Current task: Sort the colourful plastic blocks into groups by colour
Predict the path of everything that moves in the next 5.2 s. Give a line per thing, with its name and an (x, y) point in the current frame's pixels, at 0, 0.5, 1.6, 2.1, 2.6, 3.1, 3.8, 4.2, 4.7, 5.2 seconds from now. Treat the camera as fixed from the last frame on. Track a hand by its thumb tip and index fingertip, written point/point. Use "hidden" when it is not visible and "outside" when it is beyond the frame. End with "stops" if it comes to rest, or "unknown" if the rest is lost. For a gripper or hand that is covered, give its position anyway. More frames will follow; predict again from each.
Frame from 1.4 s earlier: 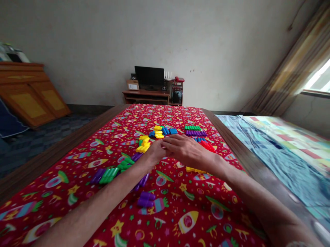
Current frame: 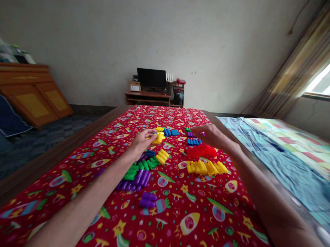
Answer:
yellow plastic block: (159, 139) (173, 141) (216, 165) stops
yellow plastic block: (162, 156) (166, 161) (166, 159) (174, 149) (175, 143) (196, 149) (208, 166) (205, 165) stops
green plastic block: hidden (144, 146) (144, 146) (144, 146) (144, 146) (144, 146) (144, 146) (144, 146) (151, 148) (160, 144)
left hand: (161, 136)/(156, 133) (177, 139)/(177, 137) (166, 164)/(169, 154) (175, 153)/(176, 136) (173, 142)/(175, 136) (174, 143)/(175, 142) (165, 141)/(168, 141) (142, 142)/(144, 135) (151, 142)/(151, 141) (160, 146)/(159, 144)
right hand: (194, 134)/(189, 134) (174, 148)/(167, 132) (218, 170)/(208, 158) (190, 145)/(181, 141) (176, 150)/(166, 137) (197, 155)/(187, 146) (203, 160)/(196, 155) (196, 126)/(190, 127) (197, 127)/(195, 130) (195, 129)/(192, 132)

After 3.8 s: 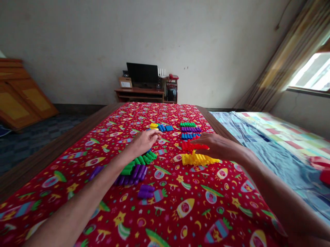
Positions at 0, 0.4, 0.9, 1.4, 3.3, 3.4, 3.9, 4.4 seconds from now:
green plastic block: (138, 142) (138, 142) (146, 143) (154, 139) (194, 125) stops
green plastic blocks bunch: (151, 156) (151, 156) (151, 156) (151, 156) (155, 156) (155, 156) (156, 138) (157, 127)
left hand: (159, 136)/(162, 136) (136, 139)/(138, 132) (145, 139)/(146, 138) (155, 142)/(153, 140) (154, 161)/(162, 154) (154, 160)/(162, 153) (157, 135)/(155, 134) (162, 131)/(158, 131)
right hand: (196, 152)/(189, 148) (187, 120)/(182, 121) (189, 121)/(187, 124) (187, 123)/(184, 126) (197, 125)/(194, 123) (197, 126)/(193, 122) (185, 117)/(182, 116) (162, 133)/(157, 132)

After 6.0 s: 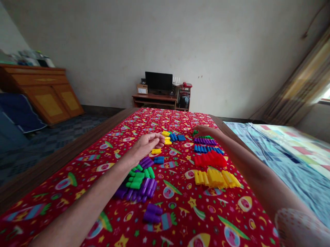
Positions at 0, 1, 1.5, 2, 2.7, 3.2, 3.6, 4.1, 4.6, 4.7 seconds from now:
green plastic block: hidden hidden (168, 139) (185, 135) (205, 131) (209, 136) stops
yellow plastic block: (166, 134) (166, 134) (166, 134) (166, 134) (166, 134) (166, 134) (161, 134) (172, 133) (176, 172) (177, 188)
yellow plastic block: (168, 141) (168, 141) (164, 148) stops
blue plastic block: (173, 137) (173, 137) (175, 145) (178, 145) (182, 146) stops
left hand: (164, 139)/(164, 140) (159, 139)/(160, 140) (149, 145)/(155, 142) (150, 149)/(155, 147) stops
right hand: (194, 136)/(191, 132) (168, 132)/(165, 132) (169, 135)/(169, 137) unknown

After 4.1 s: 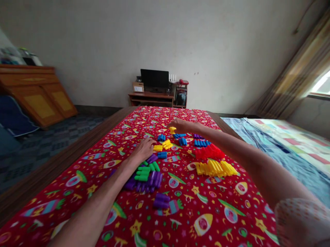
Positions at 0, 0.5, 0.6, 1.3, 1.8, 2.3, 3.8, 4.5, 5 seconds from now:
yellow plastic block: (173, 130) (179, 166) (182, 180) (211, 170) (224, 164) (222, 168) hidden hidden hidden
yellow plastic block: (167, 144) (167, 144) (167, 144) (167, 144) (167, 144) (167, 144) (173, 160) (190, 151) (217, 162)

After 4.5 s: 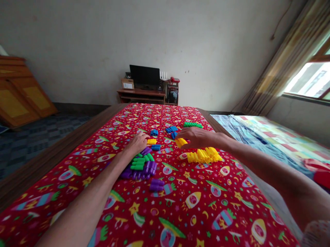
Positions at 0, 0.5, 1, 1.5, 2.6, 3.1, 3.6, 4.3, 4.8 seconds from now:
yellow plastic block: (181, 142) (204, 150) (204, 149) (201, 148) (200, 147) (200, 147) (197, 148) (200, 146) (204, 149)
left hand: (145, 140)/(150, 139) (145, 139)/(149, 139) (145, 139)/(150, 139) (145, 139)/(150, 139) (144, 139)/(150, 139) (149, 130)/(153, 130) (190, 145)/(193, 144) (193, 146)/(195, 149) (189, 160)/(192, 162)
right hand: (181, 149)/(176, 143) (204, 155)/(197, 149) (205, 152)/(197, 147) (206, 144)/(201, 144) (208, 143)/(204, 144) (205, 141)/(205, 146) (201, 146)/(199, 145) (205, 147)/(203, 148) (208, 145)/(205, 146)

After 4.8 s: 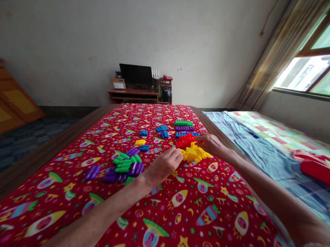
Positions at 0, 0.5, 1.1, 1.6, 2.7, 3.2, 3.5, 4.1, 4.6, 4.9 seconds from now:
row of yellow plastic blocks: (195, 154) (194, 154) (188, 154) (187, 153) (188, 154) (193, 154) (197, 153) (195, 153) (193, 154) (193, 154)
left hand: (176, 159)/(179, 161) (176, 163)/(179, 165) (177, 159)/(175, 152) (180, 157)/(177, 151) (173, 149)/(176, 149) (190, 152)/(190, 140) (191, 154)/(195, 145) (191, 156)/(196, 149) (177, 136)/(181, 132) (183, 137)/(183, 134)
right hand: (196, 143)/(194, 144) (196, 143)/(194, 146) (201, 158)/(201, 160) (194, 156)/(186, 148) (188, 154)/(189, 150) (203, 159)/(203, 162) (200, 168)/(200, 172) (197, 167)/(195, 170) (195, 131)/(195, 132) (190, 134)/(186, 135)

